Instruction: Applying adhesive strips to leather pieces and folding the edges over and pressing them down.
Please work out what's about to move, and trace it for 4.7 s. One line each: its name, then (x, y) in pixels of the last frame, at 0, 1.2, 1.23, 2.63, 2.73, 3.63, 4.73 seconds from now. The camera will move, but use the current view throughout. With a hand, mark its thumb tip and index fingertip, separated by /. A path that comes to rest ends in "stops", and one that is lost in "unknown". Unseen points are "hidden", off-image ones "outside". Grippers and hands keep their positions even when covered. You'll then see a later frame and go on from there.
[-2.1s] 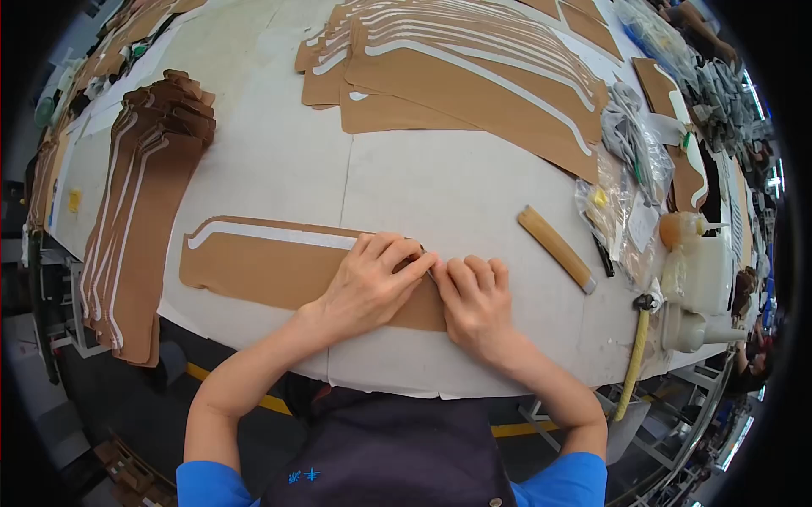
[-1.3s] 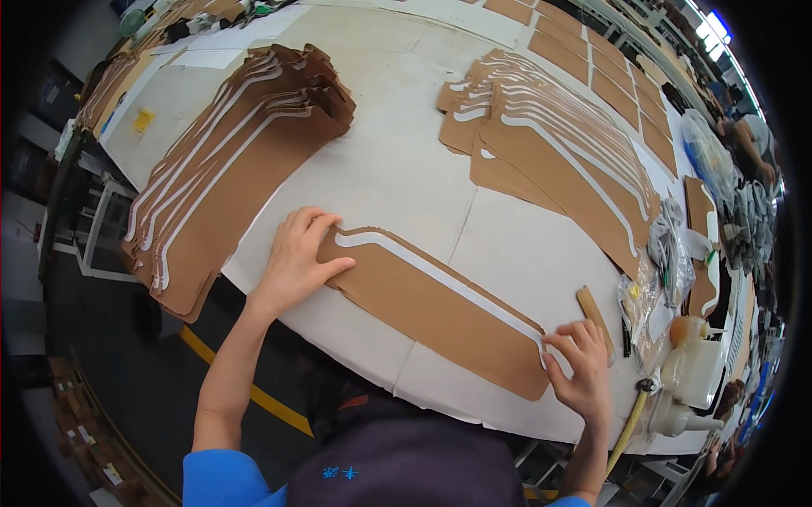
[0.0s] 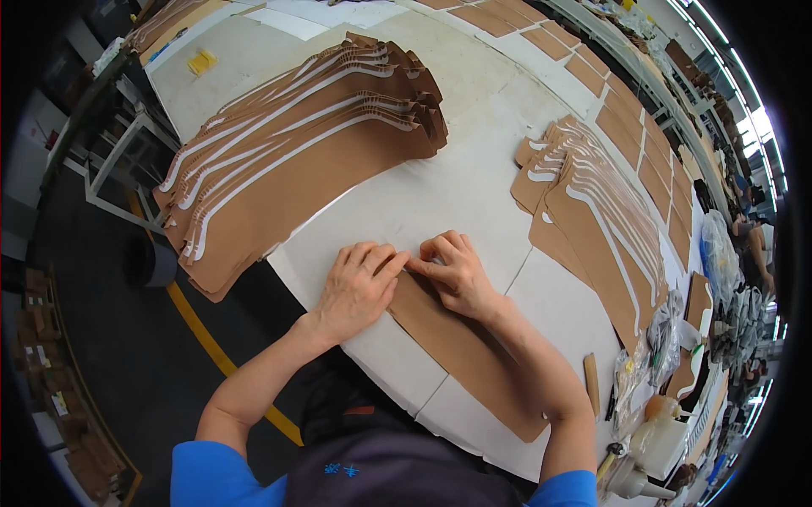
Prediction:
brown leather piece with white strip: (467, 349) (465, 348) (463, 346) (445, 331) stops
flat bamboo folding tool with taped end: (591, 384) (591, 384) (591, 384) (551, 415) (551, 414) (553, 405) (555, 383)
left hand: (391, 281)/(403, 255) (386, 251)/(389, 246) (382, 243)/(387, 238) (478, 408)/(500, 396) (477, 408)/(500, 396) (474, 412)/(494, 401) (472, 412)/(491, 396)
right hand: (426, 273)/(407, 265) (524, 305)/(522, 286) (543, 320)/(544, 302) (520, 421)/(524, 402) (521, 422)/(524, 402) (520, 422)/(521, 399) (524, 406)/(520, 392)

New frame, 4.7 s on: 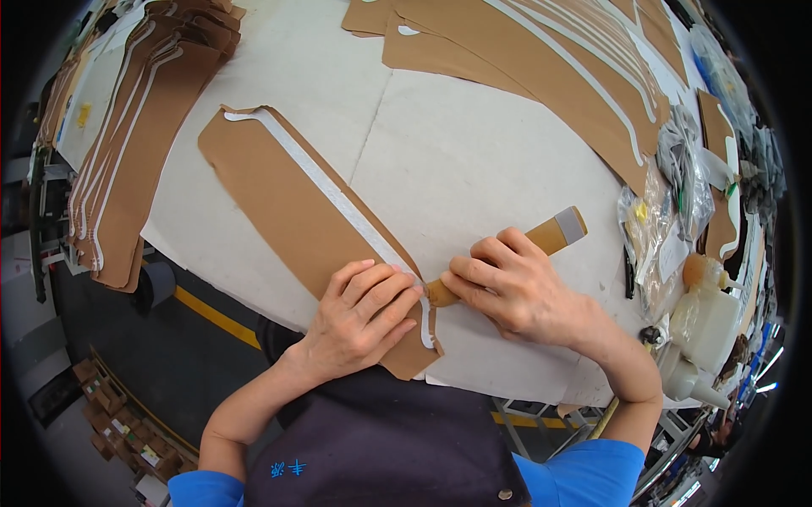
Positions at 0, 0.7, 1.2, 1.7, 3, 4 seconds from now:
brown leather piece with white strip: (315, 226) (312, 221) (306, 225) (309, 221) (310, 224) (306, 260)
flat bamboo folding tool with taped end: (507, 259) (489, 232) (469, 208) (435, 177) (308, 72) (306, 98)
left hand: (406, 321)/(419, 295) (399, 312)/(401, 277) (388, 291)/(383, 254) (359, 255)/(349, 223) (311, 189)/(274, 135) (318, 246)/(283, 188)
right hand: (478, 301)/(460, 281) (462, 278)/(443, 263) (442, 252)/(418, 240) (427, 225)/(394, 211) (322, 122)/(302, 112) (317, 155)/(304, 153)

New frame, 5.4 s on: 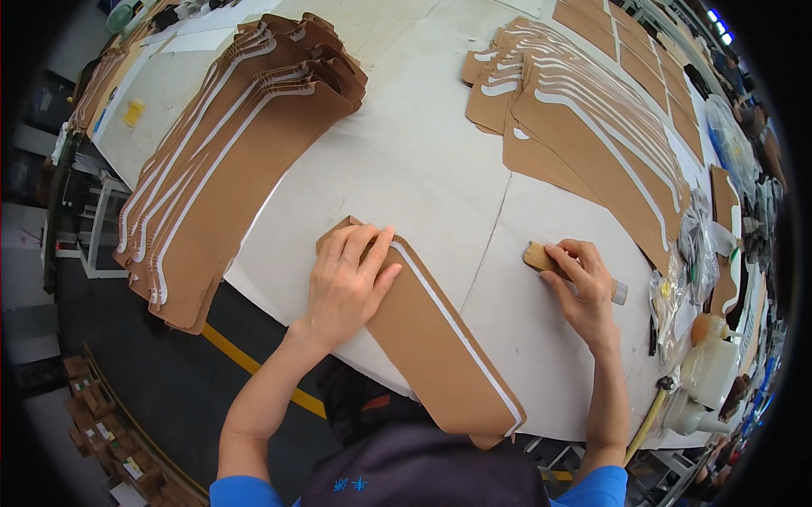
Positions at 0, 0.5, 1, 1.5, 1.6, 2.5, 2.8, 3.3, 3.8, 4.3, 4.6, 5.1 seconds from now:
brown leather piece with white strip: (425, 336) (429, 343) (434, 348) (429, 337) (429, 337) (432, 342) (430, 338) (431, 338) (429, 338) (444, 349) (356, 260) (257, 199)
flat bamboo folding tool with taped end: (575, 273) (577, 286) (594, 298) (605, 302) stops
left hand: (392, 265)/(389, 230) (383, 272)/(394, 249) (376, 249)/(383, 234) (382, 258)/(387, 232) (383, 260)/(387, 232) (382, 256)/(388, 232) (379, 260)/(394, 237) (376, 259)/(390, 237) (365, 258)/(381, 238) (423, 275)/(422, 251) (270, 233)/(272, 225) (164, 210)/(184, 207)
right hand: (545, 275)/(549, 250) (545, 273)/(549, 250) (569, 270)/(574, 249) (425, 245)/(412, 233) (426, 249)/(412, 236) (423, 269)/(398, 244) (491, 302)/(471, 281) (520, 325)/(510, 307) (518, 325)/(507, 307) (599, 305)/(610, 283) (609, 315)/(620, 295) (611, 312)/(620, 294)

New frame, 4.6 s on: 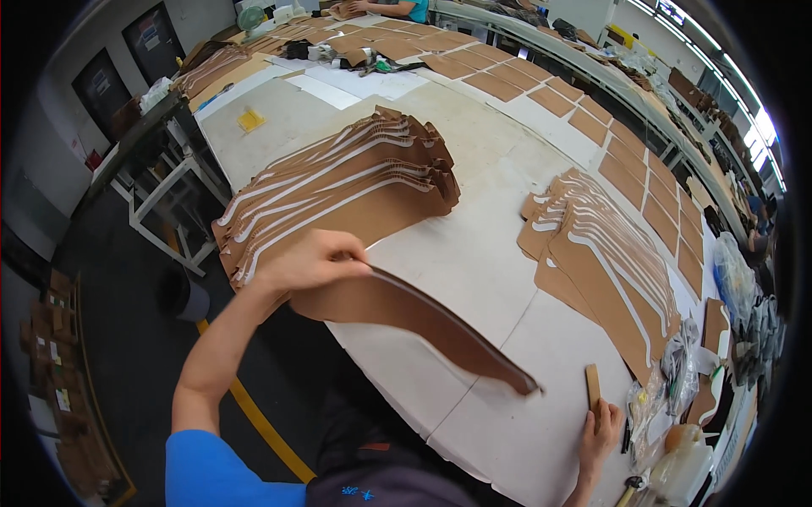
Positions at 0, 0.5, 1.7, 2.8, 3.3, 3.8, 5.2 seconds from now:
brown leather piece with white strip: (416, 317) (353, 247) (363, 247) (365, 251) (370, 250) (354, 258) (347, 235)
brown leather piece with white strip: (606, 298) (606, 298) (606, 298) (606, 298) (606, 298) (606, 298) (639, 289)
left hand: (363, 275)/(363, 270) (272, 217)/(282, 224) (265, 268)/(261, 259) (270, 286)/(263, 277) (268, 289)/(262, 279) (239, 298)/(237, 288) (624, 299)/(614, 300)
right hand: (589, 417)/(601, 400) (592, 411)/(601, 398) (590, 388)/(602, 370) (273, 262)/(277, 260) (271, 267)/(274, 270) (506, 292)/(502, 280) (647, 368)/(664, 355)

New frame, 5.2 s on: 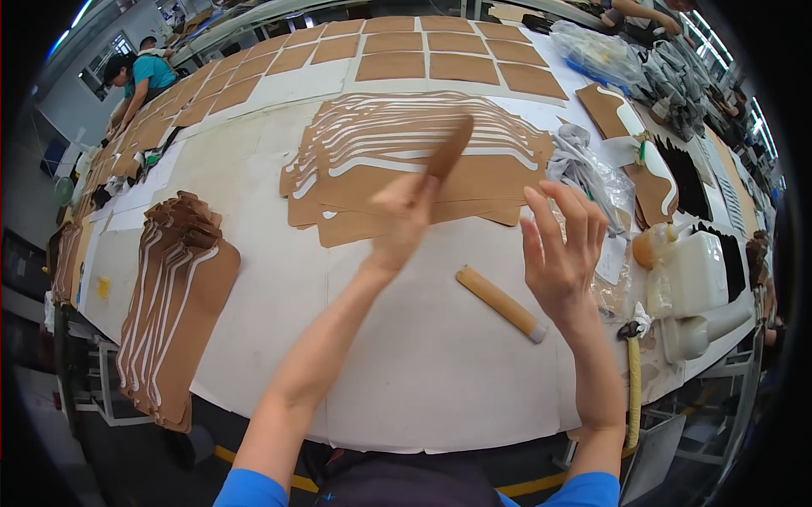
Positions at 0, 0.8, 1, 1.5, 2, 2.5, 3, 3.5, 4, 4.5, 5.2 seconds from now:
brown leather piece with white strip: (444, 155) (335, 355) (338, 364) (341, 374) (343, 374) (343, 377) (336, 369) (335, 369) (379, 378) (366, 377) (365, 380)
left hand: (422, 183)/(415, 192) (379, 375)/(376, 363) (401, 344)/(398, 327) (425, 345)/(427, 341) (424, 348)/(428, 346) (416, 348)/(429, 352) (405, 361)/(409, 344) (404, 360)/(418, 342) (313, 367)/(311, 348) (290, 369)/(275, 350) (293, 378)/(274, 359)
right hand: (514, 230)/(517, 204) (424, 311)/(419, 321) (436, 342)/(430, 336) (446, 351)/(442, 348) (448, 352)/(441, 347) (459, 357)/(442, 353) (442, 356)/(428, 337) (456, 367)/(437, 345) (528, 381)/(514, 364) (303, 347)/(291, 338) (298, 345)/(289, 348)

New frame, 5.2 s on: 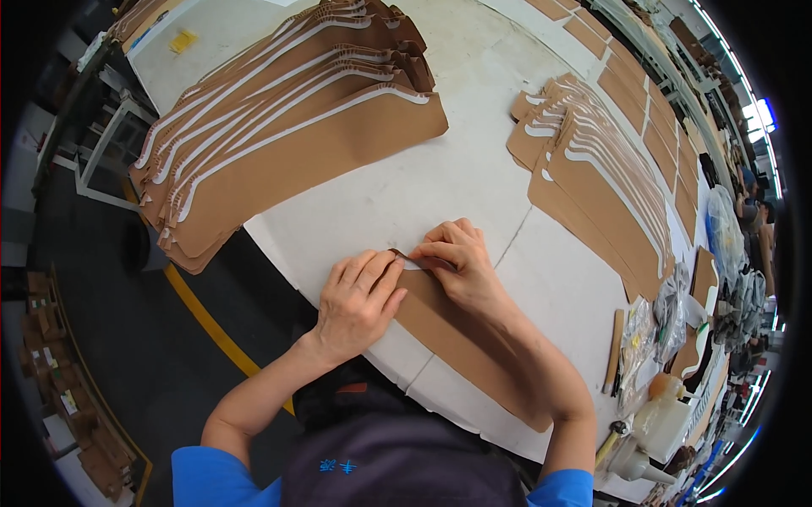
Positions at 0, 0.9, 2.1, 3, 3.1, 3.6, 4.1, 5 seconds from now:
brown leather piece with white strip: (469, 340) (470, 338) (463, 305) (444, 300) (442, 300) (440, 300) (436, 301) (433, 302)
flat bamboo folding tool with taped end: (614, 351) (614, 351) (616, 344) (589, 358) (560, 379) (551, 390) (549, 395) (556, 376)
left hand: (398, 292)/(399, 262) (390, 282)/(405, 257) (419, 173)/(426, 164) (480, 366)/(507, 361) (479, 368)/(505, 363) (481, 374)/(504, 368) (478, 381)/(505, 371) (477, 384)/(499, 369)
right hand: (425, 261)/(415, 257) (441, 268)/(427, 263) (611, 337)/(622, 324) (579, 361)/(593, 340) (550, 384)/(562, 358) (528, 401)/(528, 378) (522, 406)/(526, 380) (528, 393)/(528, 373)

